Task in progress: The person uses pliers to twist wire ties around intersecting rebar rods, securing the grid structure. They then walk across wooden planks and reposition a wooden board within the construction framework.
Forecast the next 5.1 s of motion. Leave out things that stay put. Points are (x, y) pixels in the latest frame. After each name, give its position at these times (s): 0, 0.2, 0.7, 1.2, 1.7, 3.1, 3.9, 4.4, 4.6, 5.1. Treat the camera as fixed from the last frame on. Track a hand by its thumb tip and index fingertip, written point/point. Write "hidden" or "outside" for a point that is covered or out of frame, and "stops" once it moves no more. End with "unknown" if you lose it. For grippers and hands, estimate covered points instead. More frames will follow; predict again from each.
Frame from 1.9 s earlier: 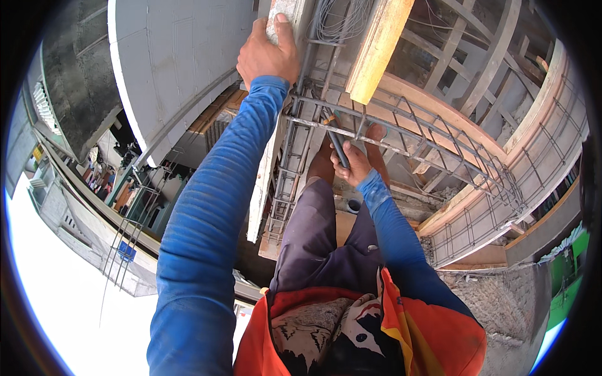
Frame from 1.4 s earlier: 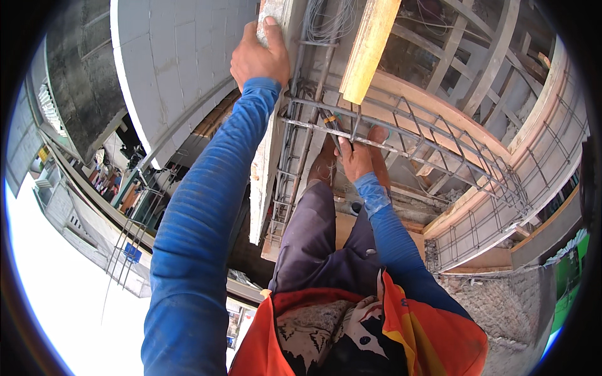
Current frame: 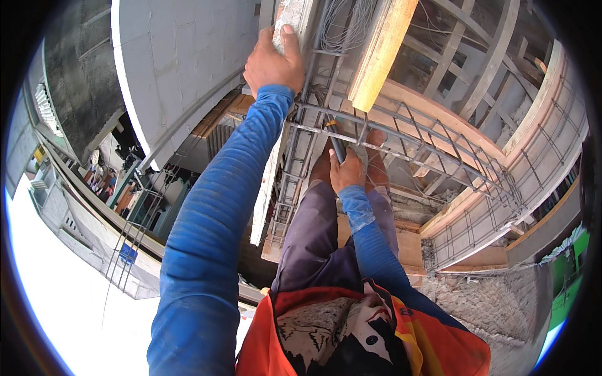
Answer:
right hand: (333, 152)/(344, 148) (333, 154)/(347, 146) (327, 147)/(339, 154) (334, 147)/(341, 153) (340, 147)/(342, 159) (343, 145)/(339, 159) (346, 144)/(339, 151) (336, 152)/(338, 153) (337, 155)/(354, 146) (341, 153)/(359, 140)

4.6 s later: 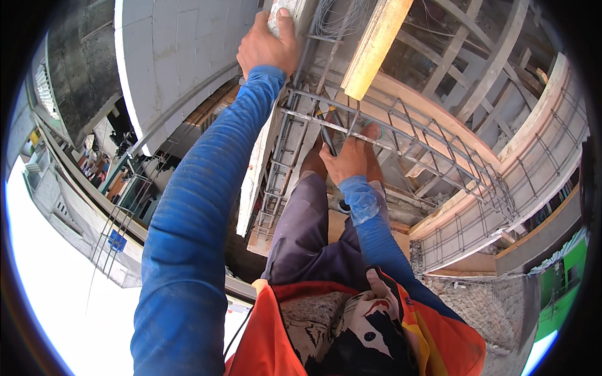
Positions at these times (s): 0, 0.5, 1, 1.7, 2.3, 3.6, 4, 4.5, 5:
dark-handled pliers: (325, 130) (329, 127) (333, 131) (327, 128) (324, 118) (328, 129) (334, 120) (325, 119) (323, 120)
right hand: (329, 147)/(347, 139) (333, 146)/(352, 134) (339, 139)/(327, 143) (338, 134)/(330, 139) (322, 140)/(339, 129) (338, 137)/(333, 137) (336, 140)/(343, 131) (322, 132)/(333, 136) (321, 131)/(331, 136)

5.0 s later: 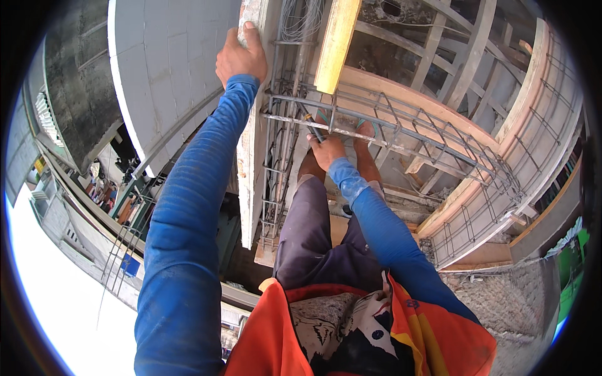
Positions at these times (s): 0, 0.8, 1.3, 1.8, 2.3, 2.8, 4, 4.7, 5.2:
dark-handled pliers: (312, 125) (314, 130) (318, 126) (321, 126) (320, 124) (319, 125) (315, 124) (321, 132) (339, 157)
left hand: (254, 25)/(237, 33) (254, 25)/(238, 31) (351, 175)/(351, 169) (340, 162)/(347, 157) (291, 263)/(295, 254) (362, 270)/(369, 257) (317, 122)/(321, 123) (311, 138)/(315, 139) (322, 162)/(325, 163)
right hand: (310, 135)/(322, 140) (319, 135)/(322, 143) (310, 147)/(325, 141) (316, 145)/(325, 141) (321, 150)/(321, 136) (317, 143)/(319, 138) (335, 145)/(339, 135) (330, 152)/(328, 144) (347, 179)/(350, 173)

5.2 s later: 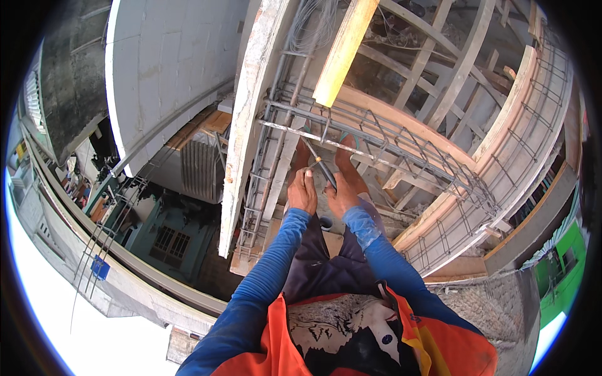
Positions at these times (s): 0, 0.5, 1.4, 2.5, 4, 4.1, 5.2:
dark-handled pliers: (323, 167) (342, 207) (413, 275) (428, 283) (373, 255) (375, 256) (463, 311)
left hand: (308, 172)/(309, 173) (244, 167)/(258, 175) (36, 232)/(49, 208) (310, 254)/(290, 223) (284, 131)/(271, 126) (289, 135)/(275, 130) (482, 319)/(471, 309)
right hand: (330, 189)/(333, 184) (365, 232)/(363, 219) (407, 284)/(421, 270) (427, 285)/(434, 277) (375, 253)/(375, 250) (376, 254)/(376, 251) (456, 318)/(467, 305)

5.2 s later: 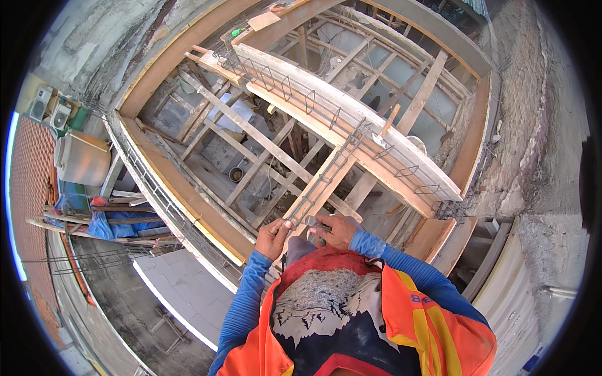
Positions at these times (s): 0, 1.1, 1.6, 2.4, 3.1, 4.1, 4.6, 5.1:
dark-handled pliers: (318, 225) (393, 212) (409, 181) (376, 142) (386, 137) (461, 175) (446, 174) (439, 154)
wooden-handled hammer: (388, 124) (388, 124) (388, 124) (388, 124) (398, 126) (436, 157) (454, 174) (451, 153)
left hand: (289, 223)/(292, 230) (247, 232)/(251, 240) (247, 259)/(253, 265) (280, 280)/(284, 290) (295, 246)/(297, 259) (292, 172)/(284, 178) (317, 172)/(315, 184) (322, 196)/(321, 207)
right hand: (316, 234)/(314, 221) (380, 215)/(378, 214) (400, 185)/(400, 184) (376, 151)/(378, 136) (386, 144)/(390, 133) (456, 168)/(455, 176) (438, 174)/(446, 175) (432, 157)/(443, 155)

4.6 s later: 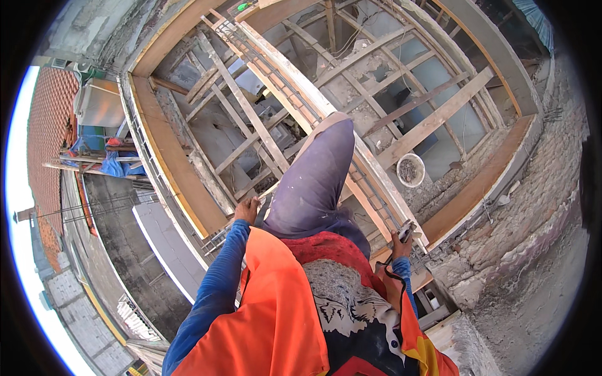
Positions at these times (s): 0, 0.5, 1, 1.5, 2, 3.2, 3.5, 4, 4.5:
dark-handled pliers: (405, 231) (406, 209) (413, 211) (424, 214) (407, 192) (345, 151) (366, 157) (417, 170) (412, 171)
wooden-handled hammer: (417, 235) (423, 212) (430, 217) (439, 221) (418, 210) (365, 168) (388, 172) (426, 193) (421, 190)
left hand: (256, 197)/(257, 203) (259, 216)/(260, 222) (260, 220)/(264, 225) (248, 220)/(250, 223) (236, 203)/(238, 208) (188, 169)/(187, 179) (236, 121)/(232, 129) (354, 118)/(349, 118) (353, 124)/(349, 125)
right hand: (393, 231)/(408, 230) (393, 212)/(414, 209) (400, 213)/(419, 209) (412, 214)/(429, 211) (397, 186)/(413, 192) (334, 149)/(352, 158) (357, 154)/(371, 160) (410, 166)/(418, 177) (406, 167)/(411, 179)

